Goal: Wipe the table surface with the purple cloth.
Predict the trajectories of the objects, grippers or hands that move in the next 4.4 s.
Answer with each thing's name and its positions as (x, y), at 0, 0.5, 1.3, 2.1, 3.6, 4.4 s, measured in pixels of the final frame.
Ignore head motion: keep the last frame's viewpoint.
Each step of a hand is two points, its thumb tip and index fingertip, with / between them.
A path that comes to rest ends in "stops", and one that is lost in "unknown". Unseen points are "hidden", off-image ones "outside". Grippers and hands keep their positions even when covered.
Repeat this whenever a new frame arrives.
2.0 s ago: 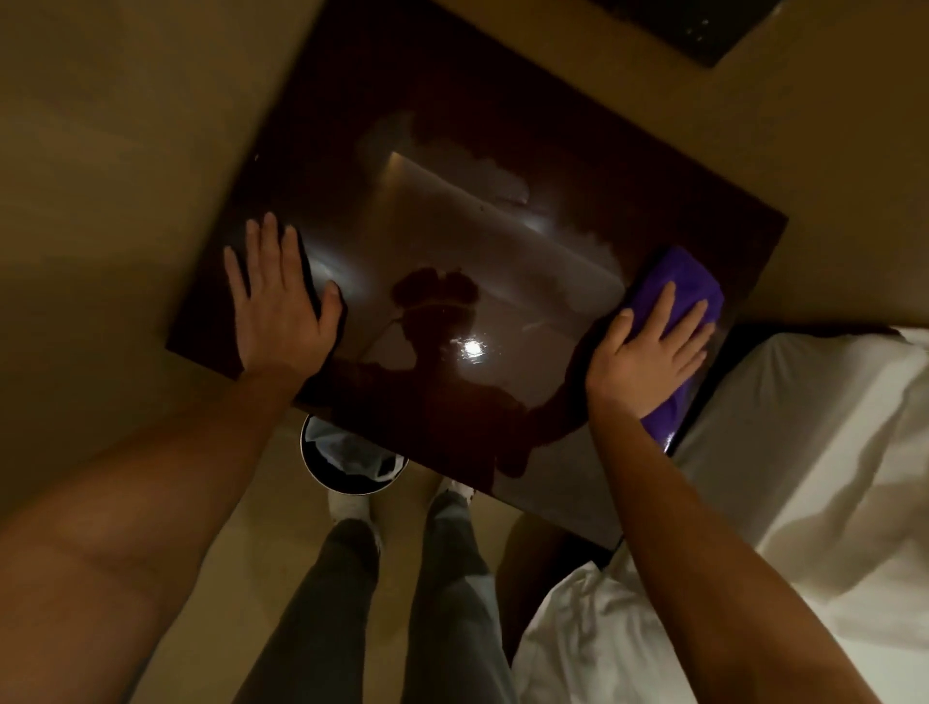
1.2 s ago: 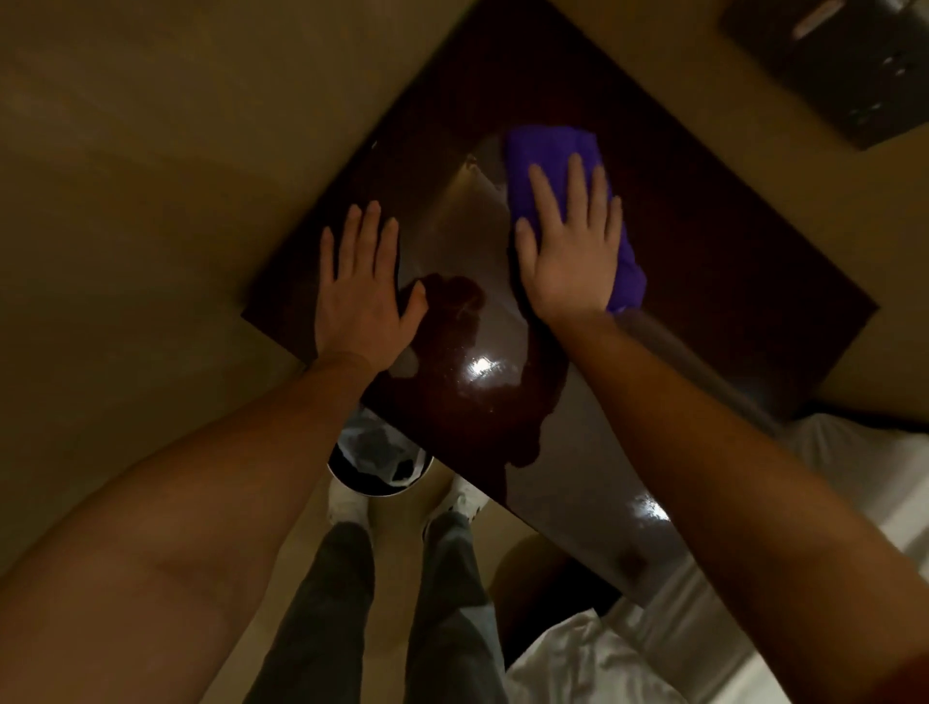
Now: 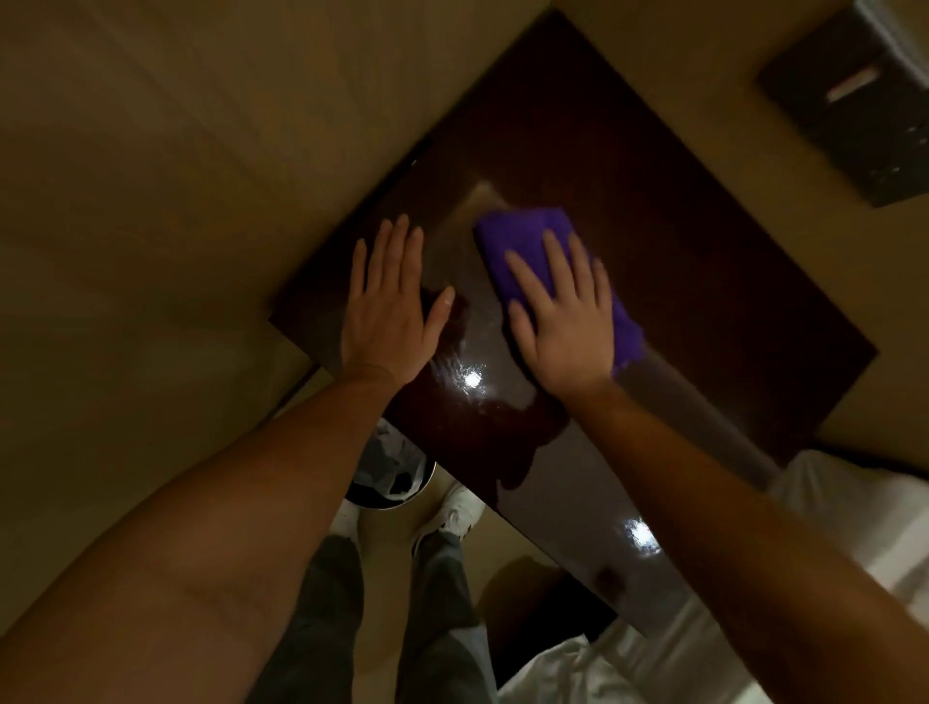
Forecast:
purple cloth: (552, 276) (593, 108) (646, 360) (481, 208) (531, 443) (500, 499)
left hand: (446, 285)/(408, 228) (452, 288)/(414, 235) (415, 307)/(377, 249) (412, 299)/(365, 243) (490, 390)/(458, 335) (480, 501)/(489, 527)
right hand: (519, 302)/(522, 252) (546, 113)/(572, 69) (602, 372)/(633, 333) (436, 233)/(444, 180) (473, 457)/(492, 406) (475, 527)/(523, 478)

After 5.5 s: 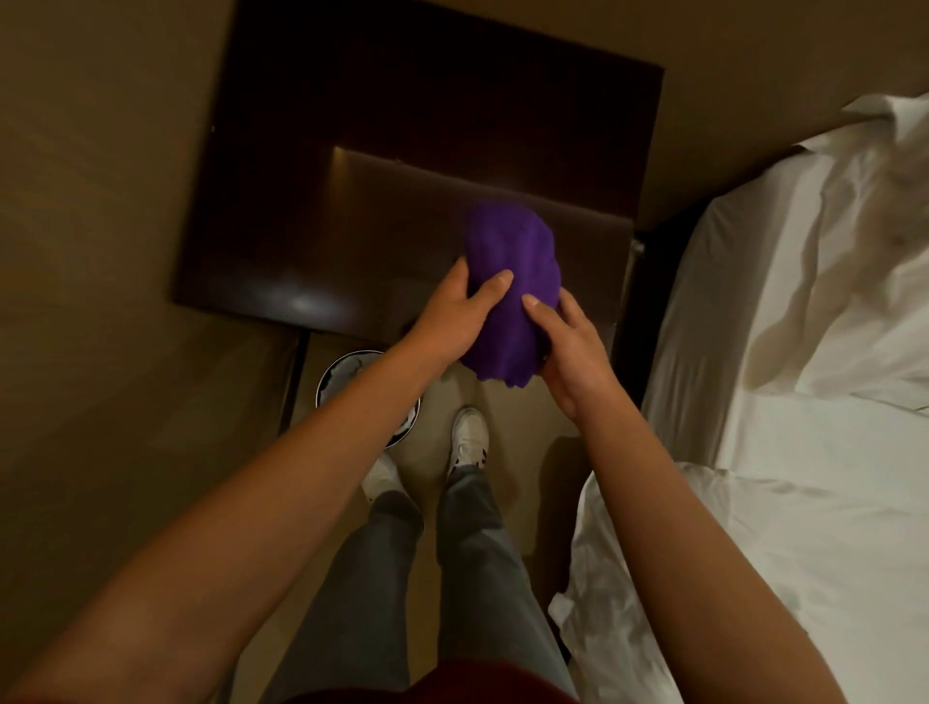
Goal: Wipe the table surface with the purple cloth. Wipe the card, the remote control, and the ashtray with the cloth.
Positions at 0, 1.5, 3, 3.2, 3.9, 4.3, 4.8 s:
purple cloth: (512, 290) (621, 607) outside outside outside outside outside
small clear acrylic sign with black insert: hidden (783, 654) (783, 654) (780, 663) outside outside outside
left hand: (511, 274)/(502, 253) (653, 597)/(650, 578) (804, 691)/(824, 678) (769, 664)/(810, 664) outside outside outside
right hand: (521, 300)/(530, 281) (690, 642)/(723, 633) outside outside outside outside outside

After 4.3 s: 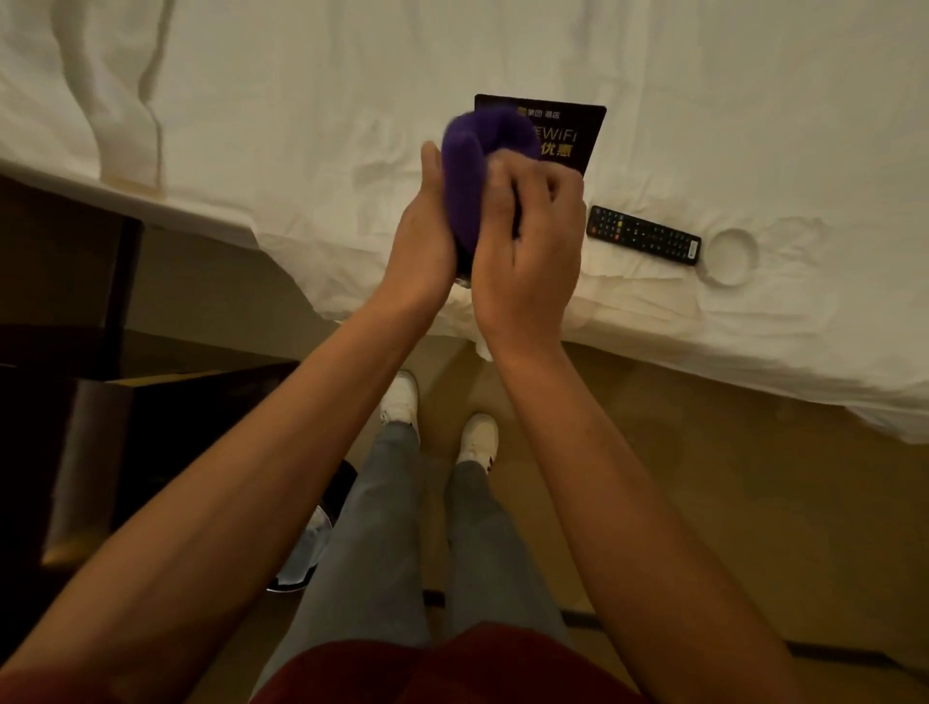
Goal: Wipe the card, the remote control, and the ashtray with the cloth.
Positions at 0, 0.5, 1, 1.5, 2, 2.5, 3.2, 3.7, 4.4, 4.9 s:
purple cloth: (473, 167) (501, 211) (468, 295) (463, 252) (484, 182) (487, 295) (455, 331) (539, 319) (563, 305) (669, 132)
small clear acrylic sign with black insert: (463, 254) (474, 238) (435, 224) (432, 186) (459, 246) (432, 239) (390, 220) (431, 185) (403, 184) (403, 184)
black WiFi QR code card: (549, 152) (549, 152) (549, 152) (549, 152) (549, 152) (549, 152) (549, 152) (549, 152) (543, 163) (588, 200)
left hand: (432, 148)/(493, 200) (459, 156)/(509, 204) (412, 160)/(452, 190) (445, 140)/(443, 152) (454, 143)/(496, 183) (406, 173)/(446, 199) (391, 169)/(393, 184) (444, 194)/(460, 167) (508, 134)/(497, 140) (574, 138)/(588, 155)
right hand: (500, 172)/(492, 164) (532, 174)/(531, 191) (492, 231)/(471, 251) (476, 226)/(480, 238) (511, 156)/(518, 152) (502, 257)/(498, 258) (458, 287)/(453, 288) (557, 272)/(543, 272) (579, 255)/(567, 257) (704, 103)/(705, 106)

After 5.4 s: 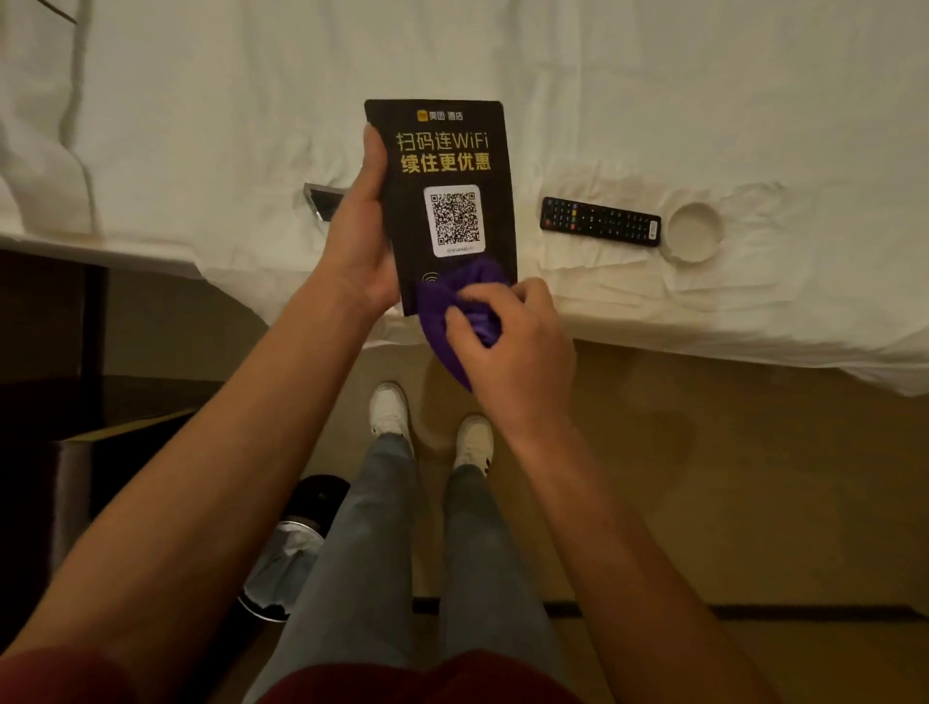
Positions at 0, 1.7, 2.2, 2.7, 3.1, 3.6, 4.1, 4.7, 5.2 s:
purple cloth: (457, 312) (560, 400) (527, 266) (542, 305) (594, 295) (594, 328) (616, 303) (735, 255) (755, 311)
black WiFi QR code card: (447, 200) hidden (448, 249) (405, 228) (470, 198) (472, 182) (453, 201) stops
right hand: (449, 311)/(464, 292) (505, 365)/(498, 370) (557, 209)/(543, 218) (575, 260)/(561, 258) (632, 251)/(607, 248) (634, 293)/(618, 291) (645, 265)/(631, 265) (763, 223)/(760, 224) (778, 289)/(783, 283)

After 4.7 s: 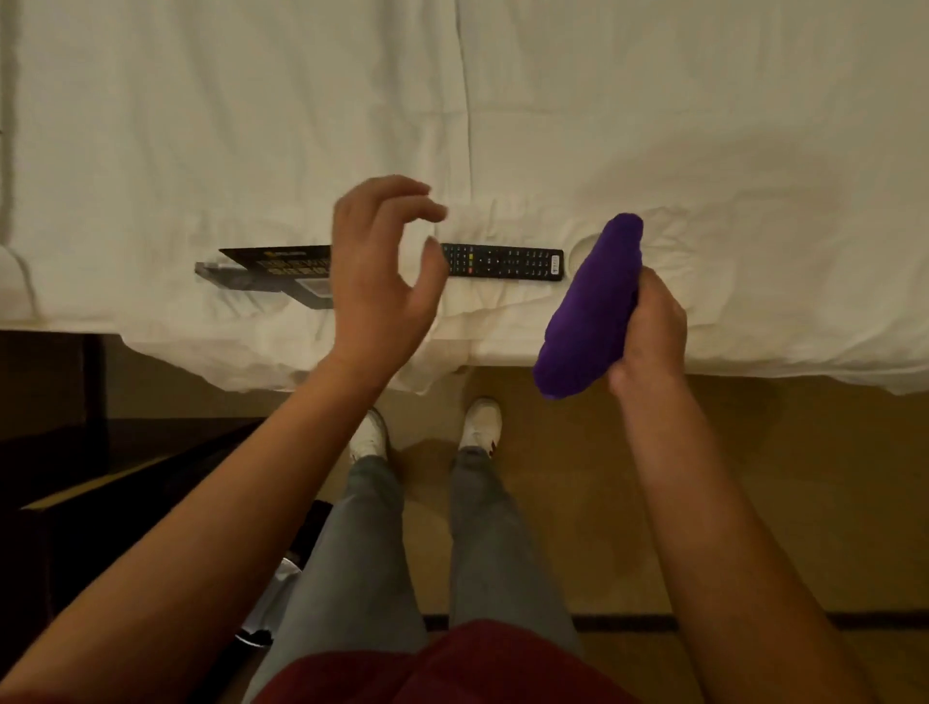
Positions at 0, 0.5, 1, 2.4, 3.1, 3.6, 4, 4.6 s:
purple cloth: (591, 306) (635, 354) (625, 311) (507, 337) (537, 253) (485, 372) (518, 421) (582, 392)
black remote control: (498, 261) (502, 262) (510, 242) (508, 239) (500, 284) (472, 322) (455, 258) (491, 252)
left hand: (424, 240)/(428, 215) (508, 274)/(515, 244) (521, 263)/(508, 222) (501, 229)/(529, 249) (494, 251)/(521, 291) (460, 245)/(506, 266) (469, 186)/(489, 209) (526, 272)/(526, 224)
right hand: (615, 272)/(608, 276) (660, 328)/(658, 325) (655, 276)/(646, 274) (518, 277)/(513, 279) (561, 203)/(558, 208) (492, 323)/(489, 322) (515, 363)/(510, 366) (585, 336)/(577, 342)

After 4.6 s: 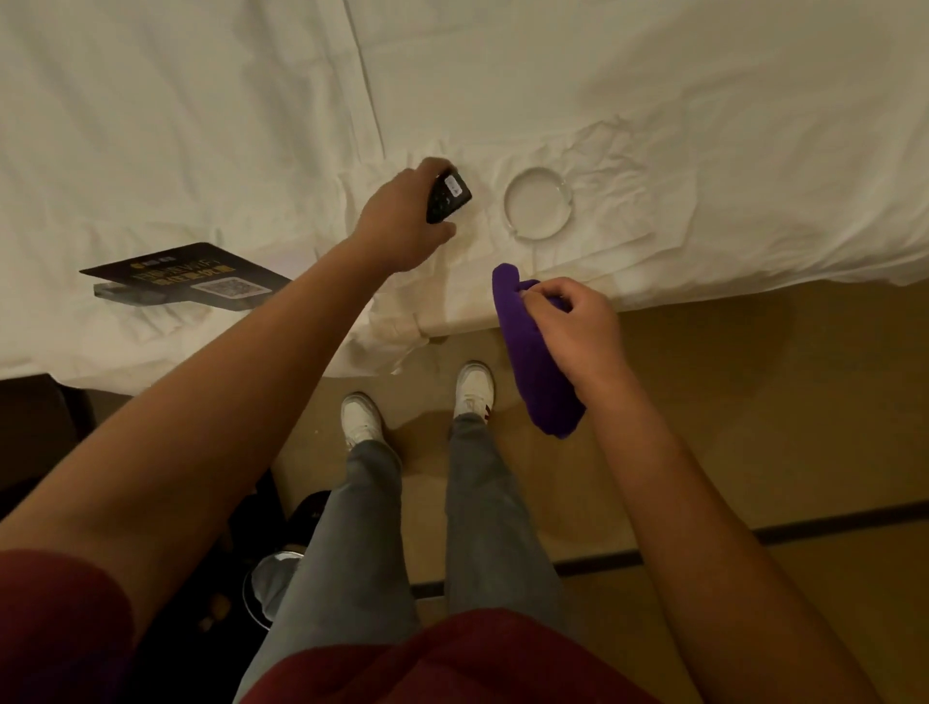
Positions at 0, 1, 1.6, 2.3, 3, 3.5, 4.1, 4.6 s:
purple cloth: (533, 353) (587, 334) (616, 330) (449, 263) (574, 282) (717, 243) (693, 277) (672, 309)
black remote control: (421, 212) (394, 237) stops
round white ashtray: (537, 203) (537, 203) (552, 191) (424, 247) (528, 252) (616, 261) (574, 271) (552, 279)
left hand: (454, 229)/(446, 172) (549, 230)/(532, 146) (574, 226)/(564, 151) (393, 207)/(449, 216) (509, 203)/(562, 224) (609, 167)/(636, 224) (547, 200)/(573, 218) (504, 212)/(550, 194)
right hand: (526, 290)/(519, 298) (591, 270)/(580, 279) (637, 273)/(623, 276) (464, 212)/(480, 204) (584, 229)/(585, 224) (742, 185)/(734, 162) (686, 183)/(645, 206) (655, 215)/(636, 249)

